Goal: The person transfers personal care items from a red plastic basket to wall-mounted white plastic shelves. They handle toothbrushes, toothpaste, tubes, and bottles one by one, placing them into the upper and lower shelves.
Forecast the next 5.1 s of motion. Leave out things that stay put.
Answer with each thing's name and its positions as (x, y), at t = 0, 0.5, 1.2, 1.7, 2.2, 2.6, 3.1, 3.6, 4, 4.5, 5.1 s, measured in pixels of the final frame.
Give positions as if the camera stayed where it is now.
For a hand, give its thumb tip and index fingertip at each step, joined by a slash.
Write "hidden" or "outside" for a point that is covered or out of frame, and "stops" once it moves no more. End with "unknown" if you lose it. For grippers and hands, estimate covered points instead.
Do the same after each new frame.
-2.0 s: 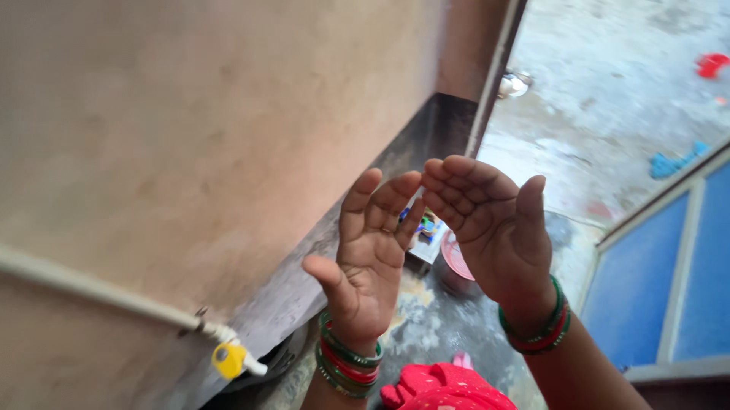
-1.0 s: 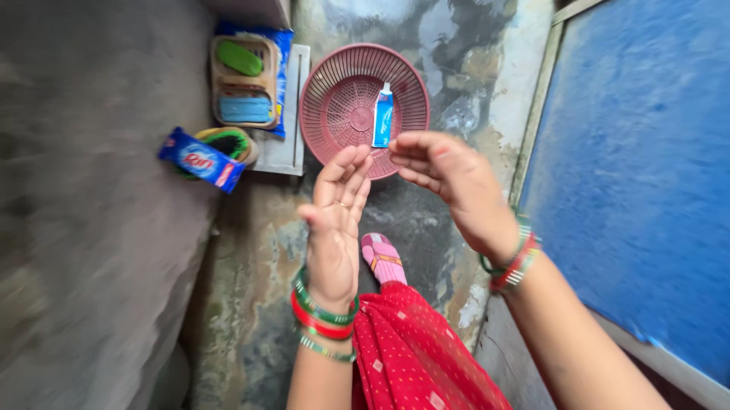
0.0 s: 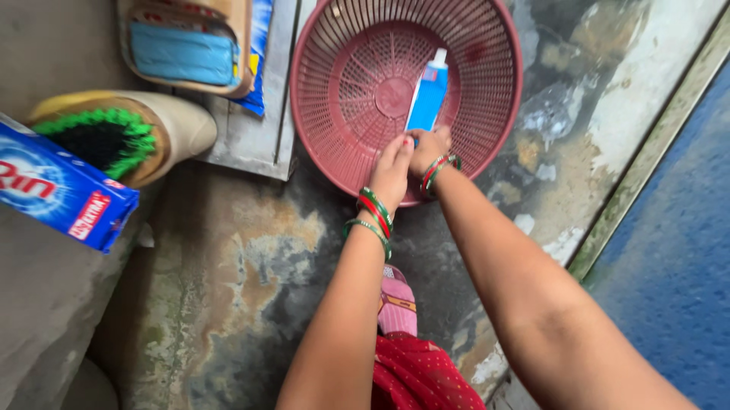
blue and red Colgate toothpaste tube: (428, 98) (421, 250) hidden hidden hidden hidden hidden hidden hidden hidden hidden
left hand: (404, 140)/(402, 133) (409, 283)/(418, 229) unknown
right hand: (398, 144)/(405, 129) (458, 294)/(455, 255) unknown

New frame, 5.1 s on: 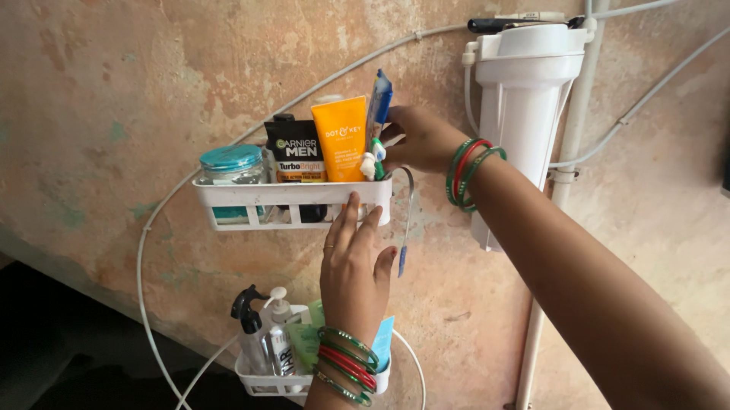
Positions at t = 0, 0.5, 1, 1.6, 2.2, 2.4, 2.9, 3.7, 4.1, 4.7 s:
blue and red Colgate toothpaste tube: (378, 114) (398, 124) (378, 117) (371, 115) (370, 113) (370, 113) (370, 113) hidden hidden hidden
left hand: (390, 250)/(375, 207) (376, 247)/(364, 201) (371, 239)/(360, 198) (364, 225)/(353, 186) (370, 231)/(354, 186) (373, 230)/(357, 187) (400, 265)/(404, 197) (729, 327)/outside outside outside
right hand: (384, 160)/(377, 131) (414, 158)/(406, 143) (385, 113)/(386, 99) (378, 129)/(385, 115) (412, 126)/(415, 112) (431, 138)/(426, 126) (545, 231)/(491, 179) outside outside outside

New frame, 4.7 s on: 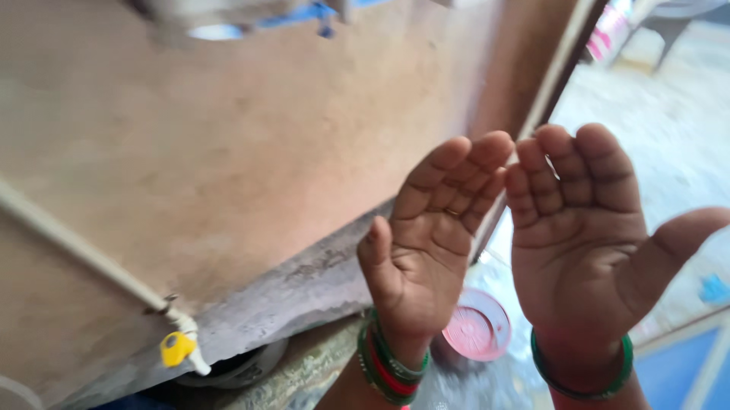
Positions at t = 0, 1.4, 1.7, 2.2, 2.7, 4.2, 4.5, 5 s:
red plastic basket: (472, 326) (472, 326) (472, 326) (510, 330) (647, 273) outside outside outside
left hand: (368, 217)/(456, 150) (472, 336)/(480, 342) (465, 354)/(472, 356) (502, 336)/(509, 336) (633, 285)/(637, 279) outside outside outside
right hand: (717, 227)/(586, 164) (490, 361)/(487, 357) (470, 389)/(470, 388) (515, 351)/(523, 342) (655, 309)/(665, 300) outside outside outside

